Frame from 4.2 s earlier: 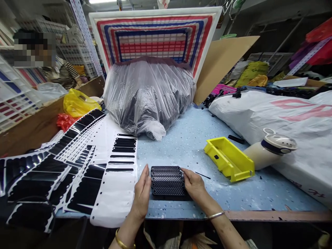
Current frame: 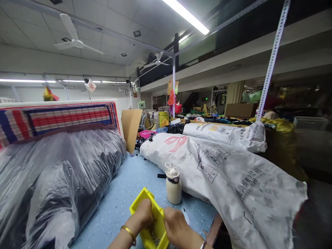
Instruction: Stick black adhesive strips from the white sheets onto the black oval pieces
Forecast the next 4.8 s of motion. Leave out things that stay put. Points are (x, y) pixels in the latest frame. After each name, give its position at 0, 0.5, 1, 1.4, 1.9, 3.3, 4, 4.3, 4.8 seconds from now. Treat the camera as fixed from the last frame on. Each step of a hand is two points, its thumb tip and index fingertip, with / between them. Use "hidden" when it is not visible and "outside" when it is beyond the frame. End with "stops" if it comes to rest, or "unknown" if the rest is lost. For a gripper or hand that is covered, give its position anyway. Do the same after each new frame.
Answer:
yellow plastic bin: (150, 221) (153, 219) (155, 213) stops
pinch of small metal eyelets: hidden hidden (102, 241) outside outside stops
left hand: (150, 222)/(152, 215) (156, 202)/(154, 202) (105, 247)/(103, 243) outside outside outside outside outside outside
right hand: (167, 221)/(163, 222) (167, 213)/(166, 216) (167, 221)/(168, 222) outside outside outside outside outside outside

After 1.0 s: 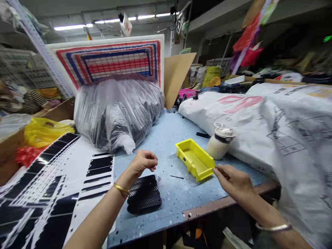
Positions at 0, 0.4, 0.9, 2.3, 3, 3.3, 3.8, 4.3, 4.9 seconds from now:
set of black perforated oval pieces: (144, 194) (144, 194) (134, 193) (137, 192) (136, 193) (137, 192) (139, 193) stops
pinch of small metal eyelets: (156, 160) (147, 172) (136, 188) stops
left hand: (158, 164)/(156, 161) (140, 188)/(143, 189) (128, 186)/(136, 183) (128, 188)/(136, 185) (128, 188)/(136, 185) (128, 188)/(135, 186) (128, 189)/(135, 184) (122, 195)/(134, 184) (117, 199)/(129, 182)
right hand: (211, 169)/(209, 169) (170, 191)/(170, 199) (157, 183)/(154, 188) (154, 177)/(150, 177) (161, 185)/(152, 182) (163, 185)/(152, 178) stops

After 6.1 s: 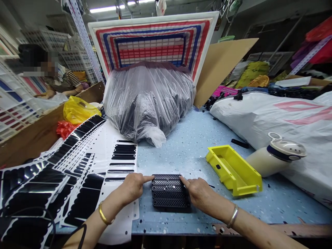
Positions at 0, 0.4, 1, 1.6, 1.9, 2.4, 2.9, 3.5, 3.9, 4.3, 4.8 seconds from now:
left hand: (137, 183)/(154, 176) (137, 181)/(153, 177) (158, 185)/(168, 180) (146, 191)/(160, 183) (144, 193)/(159, 182) stops
right hand: (193, 190)/(180, 182) (193, 189)/(180, 182) (186, 191)/(173, 186) (197, 198)/(176, 186) (193, 197)/(177, 190) (179, 188)/(175, 190) (184, 185)/(177, 178) (182, 183)/(178, 184) (189, 188)/(177, 180) (198, 199)/(180, 182) (196, 194)/(181, 181)

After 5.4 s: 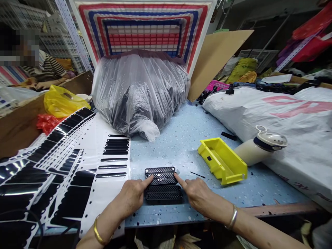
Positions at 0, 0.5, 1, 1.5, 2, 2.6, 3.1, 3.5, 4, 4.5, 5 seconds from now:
left hand: (139, 188)/(153, 176) (138, 188)/(153, 176) (139, 188)/(153, 176) (139, 188)/(153, 175) (139, 188)/(153, 176) (139, 188)/(153, 176) (132, 188)/(148, 176) (145, 182)/(152, 175) (151, 181)/(152, 187) (142, 190)/(153, 180) (140, 194)/(153, 182)
right hand: (193, 191)/(174, 174) (190, 186)/(172, 175) (177, 175)/(172, 177) (175, 175)/(174, 177) (174, 174)/(175, 176) (174, 170)/(177, 174) (173, 172)/(176, 177) (173, 174)/(170, 175) (173, 179)/(170, 183) (187, 189)/(171, 179) (191, 197)/(172, 180)

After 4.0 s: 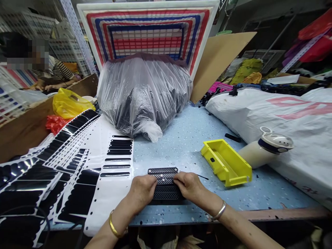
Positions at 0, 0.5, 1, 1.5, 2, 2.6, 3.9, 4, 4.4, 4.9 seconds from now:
left hand: (154, 181)/(155, 187) (145, 189)/(156, 180) (143, 194)/(155, 182) stops
right hand: (175, 179)/(173, 184) (190, 190)/(174, 180) (194, 198)/(175, 181) (194, 192)/(176, 180) (192, 189)/(176, 182) (199, 195)/(179, 181) (190, 190)/(177, 181) (190, 191)/(178, 181) (183, 180)/(181, 183) (177, 177)/(180, 183)

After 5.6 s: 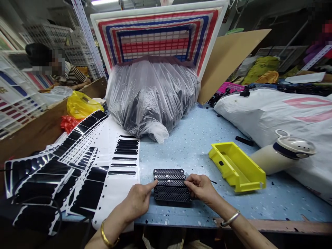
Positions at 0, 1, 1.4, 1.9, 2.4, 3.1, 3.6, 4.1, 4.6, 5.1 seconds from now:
left hand: (147, 192)/(158, 180) (165, 178)/(166, 180) (161, 184)/(162, 191) (152, 194)/(162, 187) (148, 201)/(162, 190) (148, 200)/(161, 190) (137, 199)/(156, 189) (145, 205)/(156, 198) (169, 223)/(180, 209) (167, 214)/(176, 198)
right hand: (183, 181)/(186, 186) (176, 182)/(170, 180) (181, 185)/(177, 187) (189, 196)/(179, 188) (203, 211)/(181, 192) (200, 202)/(188, 188) (206, 209)/(184, 187) (179, 186)/(174, 189) (186, 192)/(183, 194) (194, 206)/(184, 193)

